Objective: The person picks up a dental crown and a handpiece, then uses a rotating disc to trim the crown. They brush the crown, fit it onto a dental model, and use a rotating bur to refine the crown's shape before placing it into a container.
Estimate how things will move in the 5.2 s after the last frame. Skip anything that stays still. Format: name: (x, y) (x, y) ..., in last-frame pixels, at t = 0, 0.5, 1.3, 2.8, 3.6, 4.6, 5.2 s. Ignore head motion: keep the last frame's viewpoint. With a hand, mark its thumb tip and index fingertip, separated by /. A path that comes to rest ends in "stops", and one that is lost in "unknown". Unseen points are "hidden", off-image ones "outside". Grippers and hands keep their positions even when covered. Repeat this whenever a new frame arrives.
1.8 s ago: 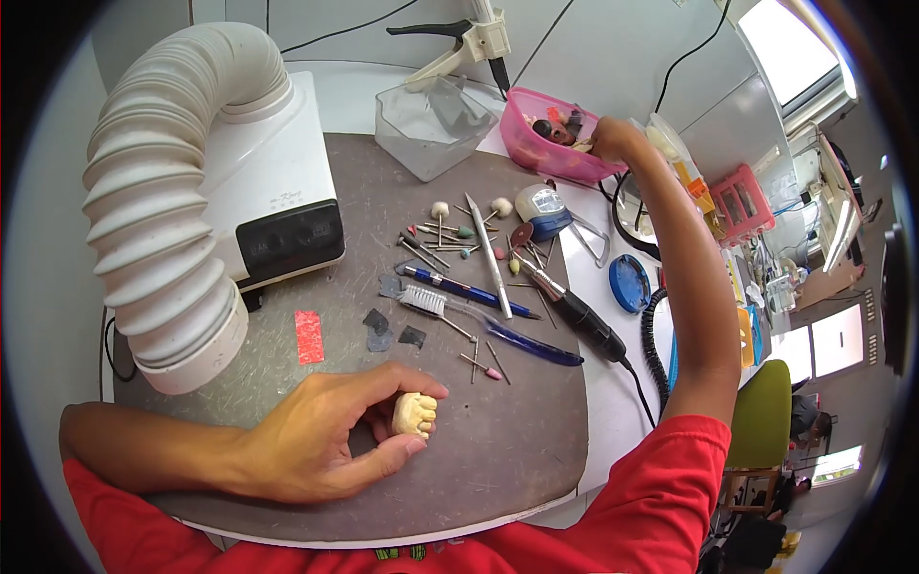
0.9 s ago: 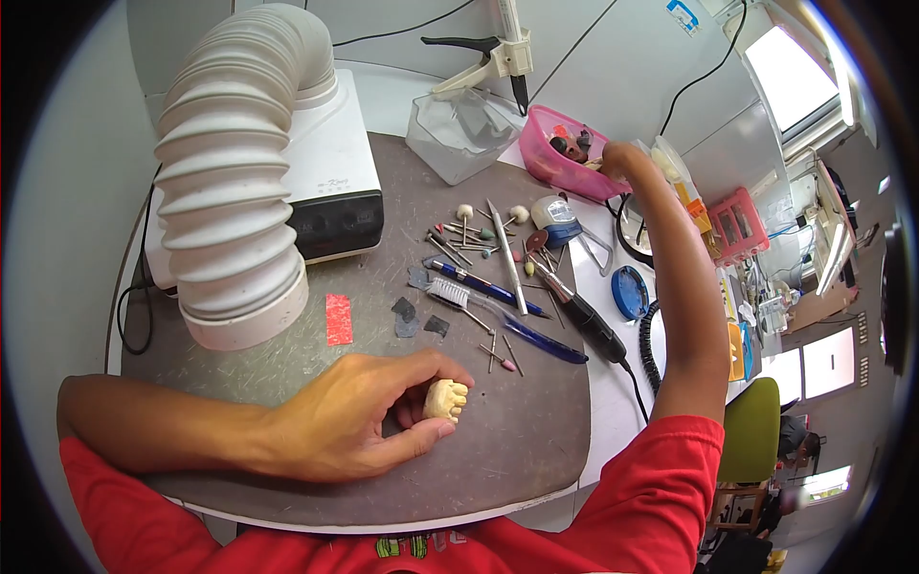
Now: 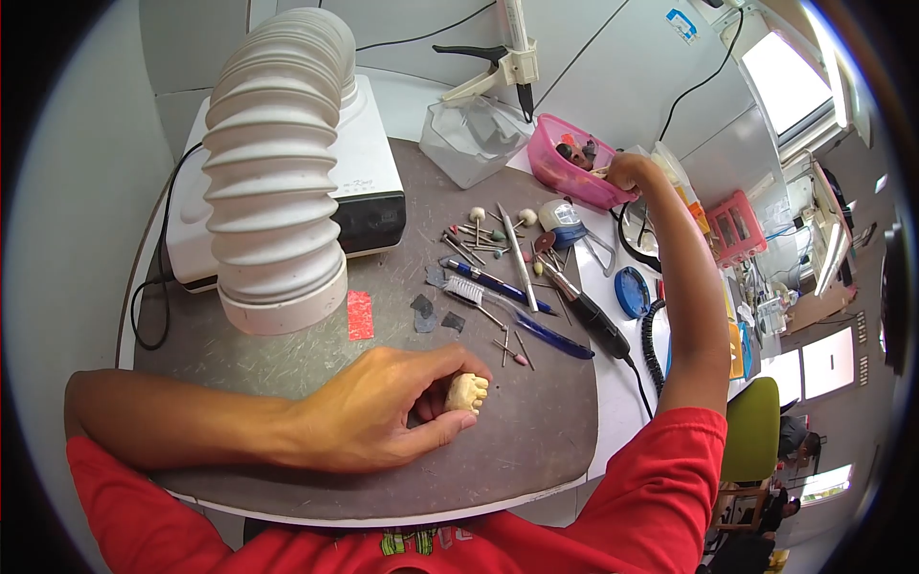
yellow plaster dental model: (467, 393) (466, 392) (466, 386) (440, 302) (466, 337) stops
larger ivory dental crown: hidden hidden hidden (453, 373) (494, 357) (483, 347) (480, 350)
left hand: (469, 423)/(480, 380) (468, 425)/(479, 381) (465, 420)/(477, 377) (443, 323)/(455, 282) (464, 363)/(471, 311) (463, 352)/(473, 312) (463, 352)/(473, 312)
right hand: (602, 184)/(620, 187) (611, 187)/(620, 194) (626, 167)/(625, 172) (483, 367)/(473, 350) (500, 359)/(503, 340) (512, 348)/(501, 342) (506, 359)/(491, 347)

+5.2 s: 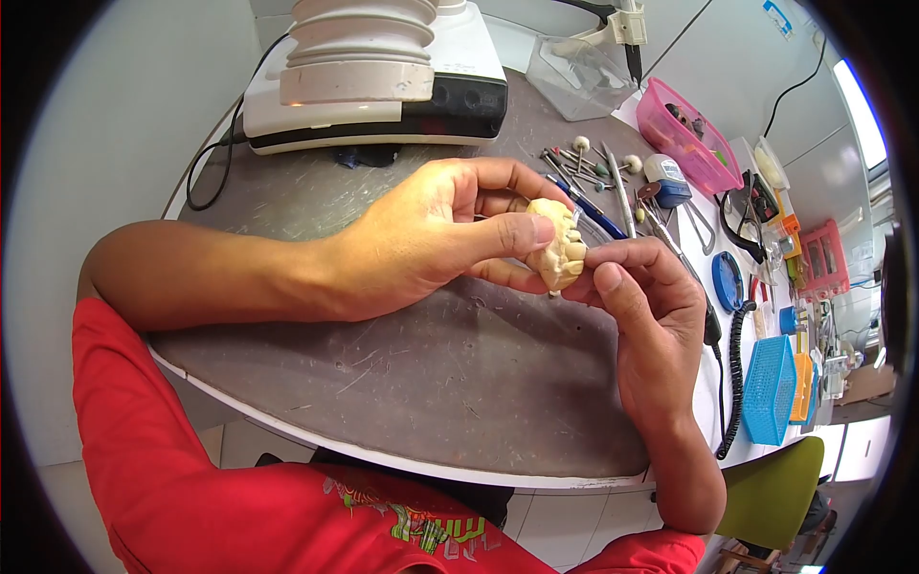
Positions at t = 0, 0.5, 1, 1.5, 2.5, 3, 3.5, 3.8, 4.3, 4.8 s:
yellow plaster dental model: (554, 244) (540, 210) (539, 216) (540, 218) (525, 286) (515, 287) stops
black and silver rotary handpiece: (709, 319) (709, 319) (709, 319) (709, 319) (709, 319) (683, 261) (722, 309) (709, 320) (708, 321) (719, 344)
larger ivory dental crown: (574, 251) (557, 220) (551, 216) (550, 213) hidden hidden hidden hidden hidden hidden
brown cutting disc on mandrel: (649, 189) (649, 189) (649, 189) (649, 189) (649, 189) (649, 189) (708, 124) (710, 142) (711, 144) (687, 163)
left hand: (557, 227)/(571, 208) (535, 189)/(547, 176) (536, 211)/(558, 194) (539, 214)/(552, 201) (513, 308)/(531, 288) (534, 327)/(589, 289) (714, 377)/(697, 347) (702, 365)/(696, 341) (719, 374)/(699, 337) (709, 402)/(692, 372)
right hand: (604, 271)/(586, 257) (558, 302)/(567, 290) (735, 136)/(734, 134) (718, 130)/(716, 123) (668, 254)/(686, 242) (686, 269)/(692, 263) (750, 244)/(704, 227) (735, 277)/(690, 254) (697, 287)/(717, 260) (741, 123)/(725, 115)

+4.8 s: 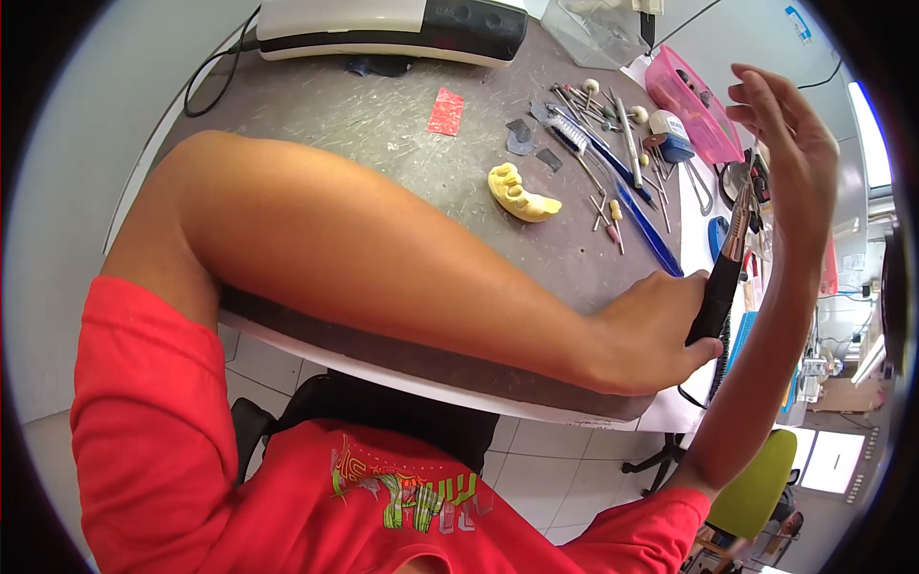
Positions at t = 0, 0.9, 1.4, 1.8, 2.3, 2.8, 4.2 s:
black and silver rotary handpiece: (722, 284) (720, 288) (734, 316) (726, 313) (712, 313) stops
brown cutting disc on mandrel: (695, 115) (657, 140) stops
small pale-tipped grinding bur: (592, 177) (592, 177) (592, 177) (588, 172) (671, 173) (768, 184) (785, 186)
left hand: (710, 344)/(693, 313) (710, 339)/(696, 316) (715, 376)/(716, 334) (719, 378)/(721, 343) (704, 373)/(697, 347) stops
right hand: (752, 79)/(736, 72) (677, 172)/(677, 167) (609, 180)/(617, 172) (612, 181)/(618, 172) (740, 130)/(725, 109) (786, 158)/(774, 121) (758, 170)/(747, 142)

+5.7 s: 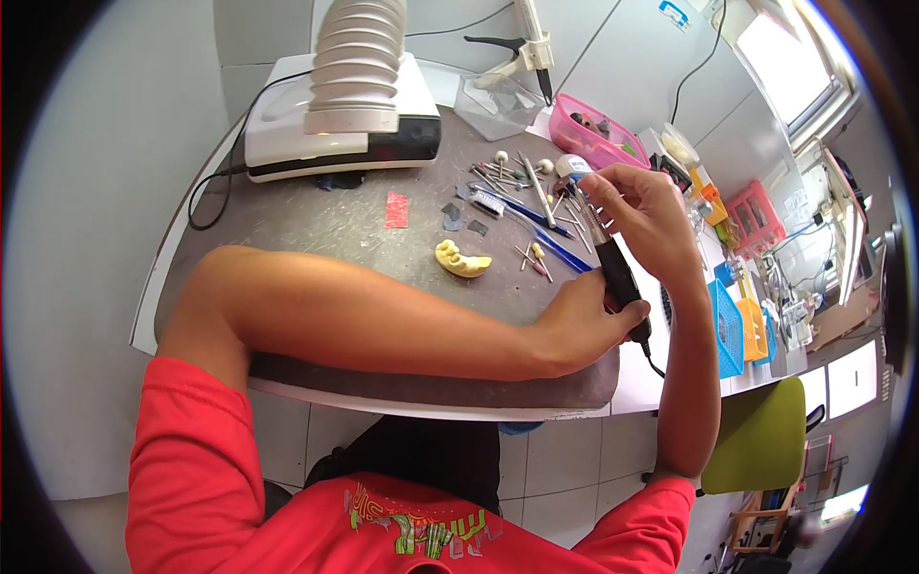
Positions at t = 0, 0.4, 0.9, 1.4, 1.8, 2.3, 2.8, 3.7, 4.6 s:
black and silver rotary handpiece: (617, 273) (611, 264) (609, 262) (601, 252) (609, 265) (634, 303) (583, 455) (611, 263) (558, 291)
small pale-tipped grinding bur: (579, 191) (564, 190) (555, 183) (563, 191) (574, 193) (544, 318) (490, 468) hidden (500, 162)
left hand: (644, 305)/(629, 308) (641, 297)/(622, 296) (639, 292)/(618, 287) (630, 293)/(617, 293) (632, 301)/(619, 295) (631, 319)/(644, 290) (604, 447)/(619, 447) (459, 282)/(479, 231) (473, 265)/(474, 247)
right hand: (589, 180)/(591, 188) (561, 177)/(568, 188) (562, 166)/(564, 178) (572, 248)/(603, 244) (591, 250)/(608, 250) (621, 314)/(672, 245) (614, 506)/(546, 488) (554, 203)/(550, 190) (486, 277)/(515, 234)

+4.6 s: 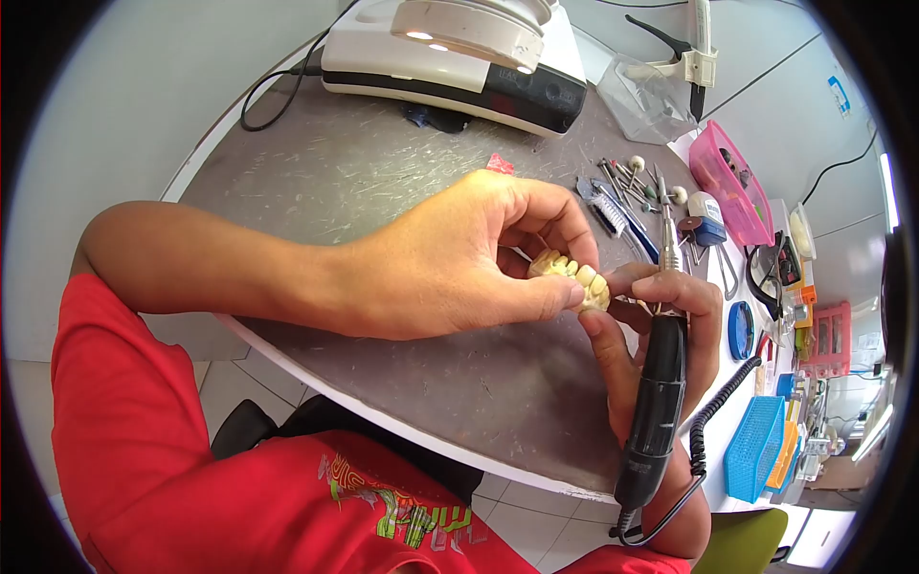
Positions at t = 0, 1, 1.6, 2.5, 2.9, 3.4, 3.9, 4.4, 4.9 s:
yellow plaster dental model: (569, 280) (530, 318) stops
black and silver rotary handpiece: (659, 380) (672, 385) (661, 424) (689, 381) (669, 337) (671, 369) (864, 329) (814, 278) (828, 274)
larger ivory dental crown: (586, 276) (554, 223) (568, 258) (532, 211) (516, 192) (512, 199) (517, 199) (525, 215) (526, 210)
small pale-tipped grinding bur: (659, 178) (640, 161) (583, 264) (615, 221) (569, 198) (565, 224) hidden hidden hidden
left hand: (575, 303)/(584, 276) (542, 212)/(569, 213) (556, 252)/(576, 254) (561, 239)/(577, 253) (502, 176)/(527, 186) (507, 205)/(524, 197) (511, 202)/(527, 196) (518, 217)/(536, 215) (523, 212)/(539, 212)
right hand: (580, 317)/(641, 283) (633, 367)/(682, 245) (586, 360)/(628, 293) (621, 306)/(656, 268) (583, 262)/(612, 233) (578, 288)/(604, 252) (863, 243)/(855, 232) (789, 272)/(798, 273) (815, 257)/(813, 266)

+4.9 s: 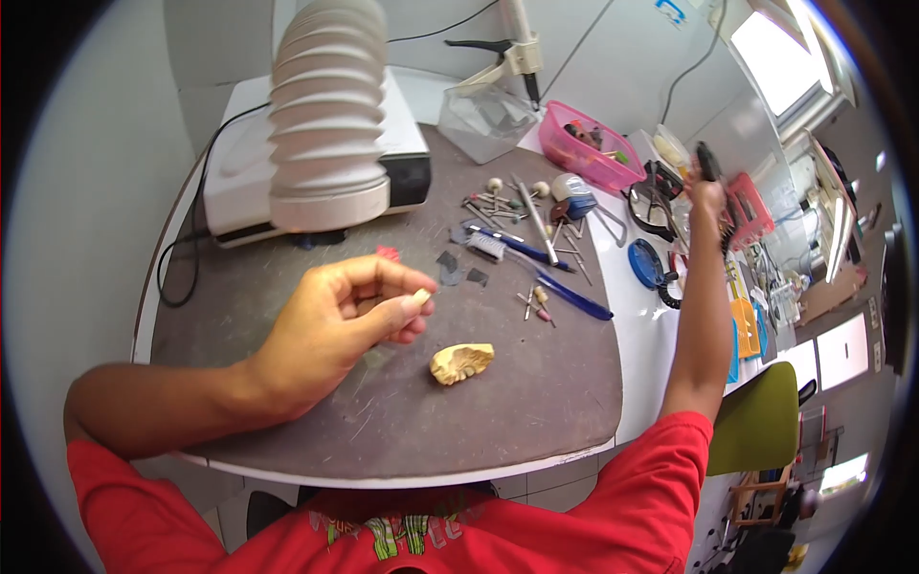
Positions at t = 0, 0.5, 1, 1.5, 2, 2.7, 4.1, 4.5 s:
black and silver rotary handpiece: (709, 169) (522, 424) (547, 341) (512, 342) (519, 325) (491, 327) (490, 332) (487, 334)
larger ivory dental crown: (421, 297) (414, 282) (401, 273) (388, 280) (387, 275) stops
small pale-tipped grinding bur: hidden hidden hidden (414, 252) (410, 256) (394, 255) (389, 257) (386, 264)
left hand: (419, 303)/(430, 292) (413, 288)/(424, 279) (398, 281)/(411, 274) (382, 288)/(396, 276) (379, 283)/(396, 273) (371, 275)/(391, 261) stops
right hand: (691, 162)/(692, 170) (455, 409)/(505, 368) (493, 265)/(519, 239) (434, 298)/(449, 260) (433, 301)/(460, 257) (412, 315)/(440, 268) (405, 308)/(435, 272) (404, 308)/(435, 279)

